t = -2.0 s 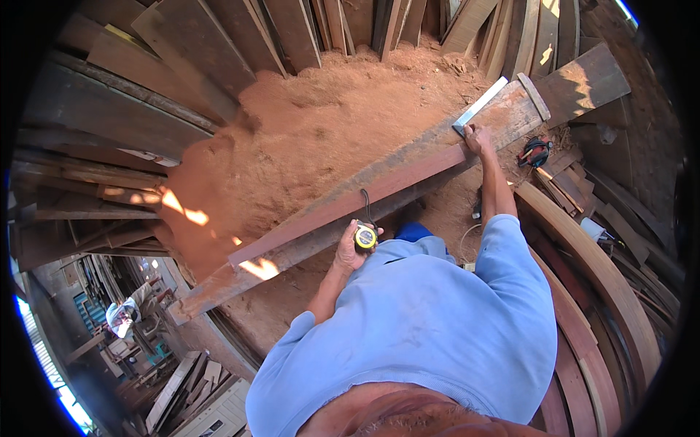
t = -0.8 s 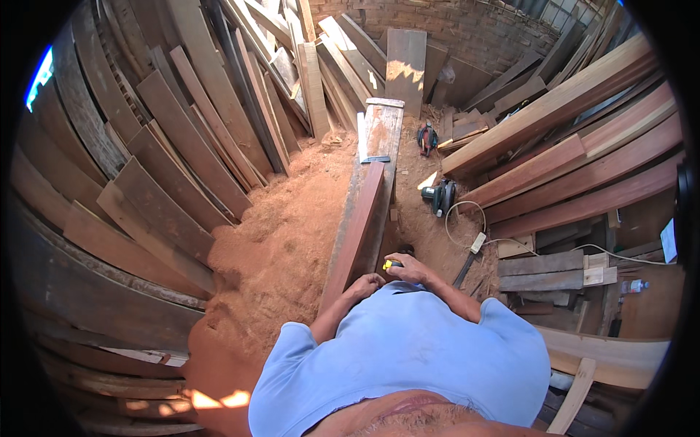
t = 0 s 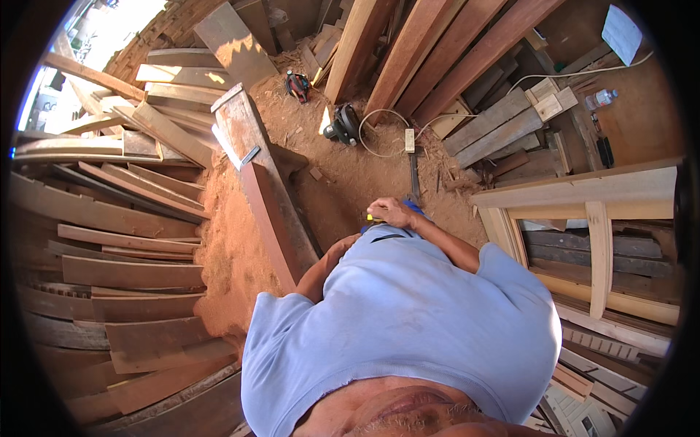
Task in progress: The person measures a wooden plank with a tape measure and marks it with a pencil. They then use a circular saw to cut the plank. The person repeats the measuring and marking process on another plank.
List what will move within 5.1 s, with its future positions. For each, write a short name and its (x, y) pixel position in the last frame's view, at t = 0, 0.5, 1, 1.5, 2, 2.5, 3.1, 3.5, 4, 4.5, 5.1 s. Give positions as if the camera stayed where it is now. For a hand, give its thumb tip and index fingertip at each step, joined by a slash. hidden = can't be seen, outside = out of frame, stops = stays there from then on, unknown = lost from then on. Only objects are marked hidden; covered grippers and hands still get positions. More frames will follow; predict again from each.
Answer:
yellow and black tape measure: (374, 216) (405, 156) (400, 138) (403, 122) (407, 126) (405, 128) (404, 128) (399, 130) (397, 128) (402, 128) (392, 122)
right hand: (368, 211)/(370, 212) (401, 149)/(401, 155) (398, 129)/(397, 136) (402, 112)/(402, 119) (406, 118)/(405, 125) (403, 119)/(401, 129) (401, 120)/(401, 127) (399, 123)/(399, 130) (394, 119)/(394, 128) (398, 117)/(399, 124) (386, 116)/(394, 116)

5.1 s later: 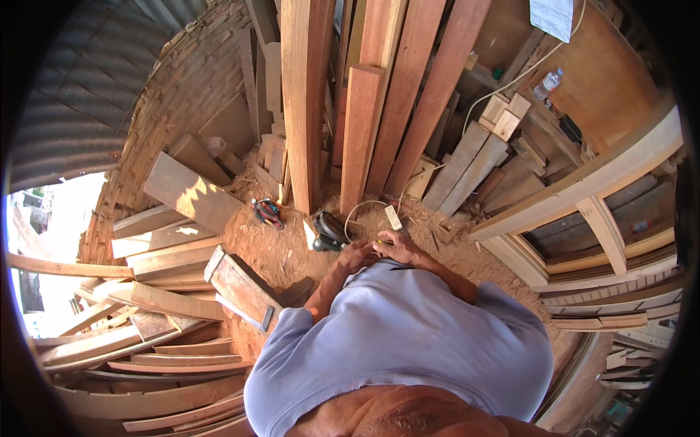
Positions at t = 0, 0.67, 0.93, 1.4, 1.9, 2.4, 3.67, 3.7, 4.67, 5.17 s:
yellow and black tape measure: (382, 246) (381, 248) (383, 239) (389, 235) (378, 240) (376, 244) (398, 265) (401, 263) hidden hidden
left hand: (373, 243)/(376, 247) (369, 244)/(369, 247) (345, 230)/(345, 232) (335, 219)/(337, 220) (367, 236)/(366, 236) (368, 243)/(371, 243) (401, 251)/(403, 254) (405, 251)/(406, 253) unknown
right hand: (375, 247)/(380, 236) (377, 256)/(374, 243) (377, 246)/(374, 233) (384, 242)/(382, 230) (375, 248)/(373, 234) (371, 251)/(375, 234) (454, 274)/(457, 276) (457, 274)/(460, 276) (521, 209)/(520, 210) (480, 258)/(481, 259)

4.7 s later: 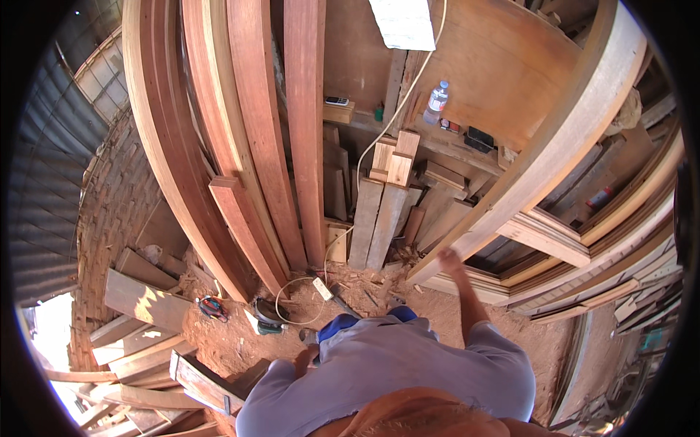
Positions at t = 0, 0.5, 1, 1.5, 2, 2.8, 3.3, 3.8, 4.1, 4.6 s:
yellow and black tape measure: hidden hidden hidden hidden hidden hidden hidden (343, 341) (333, 353) (336, 357)
right hand: (442, 253)/(443, 253) (413, 312)/(416, 312) (399, 308)/(402, 311) (415, 317)/(417, 318) (419, 313)/(420, 313) (407, 299)/(408, 302) (413, 308)/(414, 308) (390, 312)/(391, 314) (382, 310)/(380, 306) (373, 303)/(375, 300)

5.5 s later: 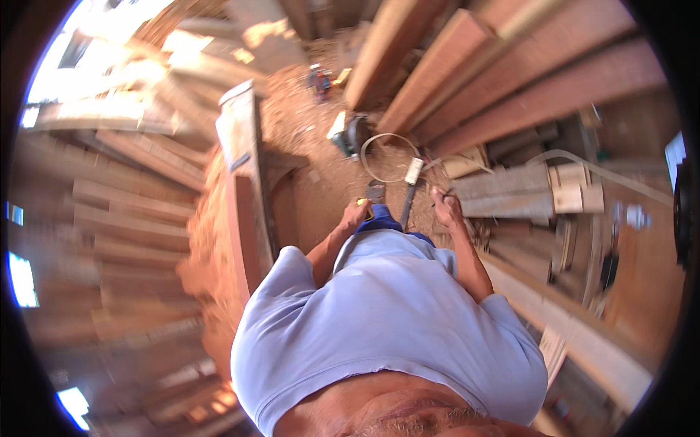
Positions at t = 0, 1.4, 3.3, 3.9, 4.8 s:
yellow and black tape measure: (361, 203) (269, 271) (249, 304) (234, 244) (230, 178)
left hand: (368, 204)/(365, 206) (267, 311)/(270, 308) (276, 343)/(282, 340) (273, 321)/(276, 319) (257, 273)/(248, 296)
right hand: (434, 190)/(435, 192) (272, 279)/(265, 273) (253, 308)/(248, 307) (238, 246)/(232, 247) (235, 180)/(230, 186)

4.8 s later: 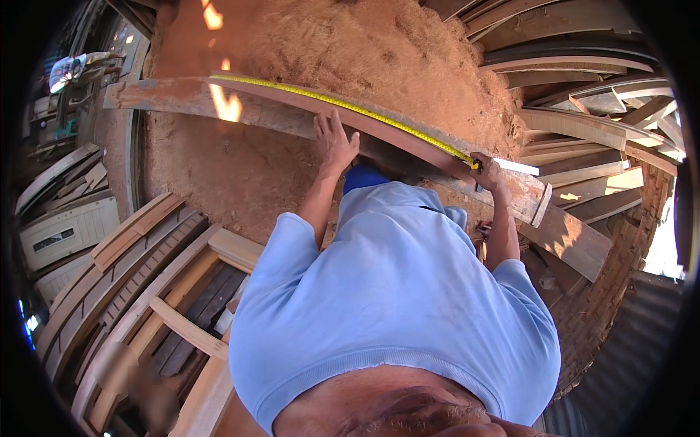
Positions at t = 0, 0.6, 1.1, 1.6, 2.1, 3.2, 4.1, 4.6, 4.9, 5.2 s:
left hand: (355, 135)/(330, 110) (393, 152)/(392, 119) (393, 152)/(392, 123) (395, 149)/(394, 123) (395, 149)/(393, 122) (392, 151)/(392, 123) (393, 148)/(395, 123) (387, 151)/(390, 125) stops
right hand: (470, 171)/(470, 154) (481, 176)/(477, 163) (483, 180)/(478, 166) (482, 178)/(478, 167) (483, 179)/(478, 168) (480, 181)/(476, 168) (483, 179)/(480, 168) (480, 174)/(474, 164) (485, 160)/(486, 155) (484, 160)/(486, 157)

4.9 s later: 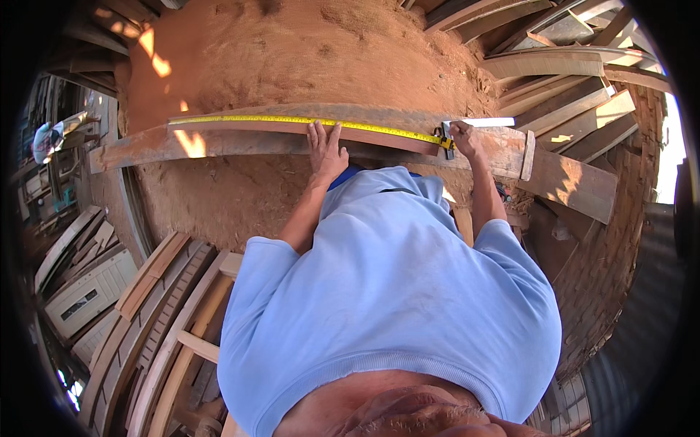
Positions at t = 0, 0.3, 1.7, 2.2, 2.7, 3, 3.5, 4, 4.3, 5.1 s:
dark pencil: hidden (454, 142) (432, 155) (431, 155) (432, 155) (431, 155) (432, 155) (432, 154) (433, 153) hidden
right hand: (450, 128)/(451, 122) (443, 130)/(445, 125) (414, 144)/(418, 143) (415, 144)/(418, 143) (416, 144)/(418, 144) (415, 145)/(417, 144) (415, 144)/(418, 143) (414, 145)/(417, 145) (415, 144)/(417, 144) (441, 148)/(441, 130)

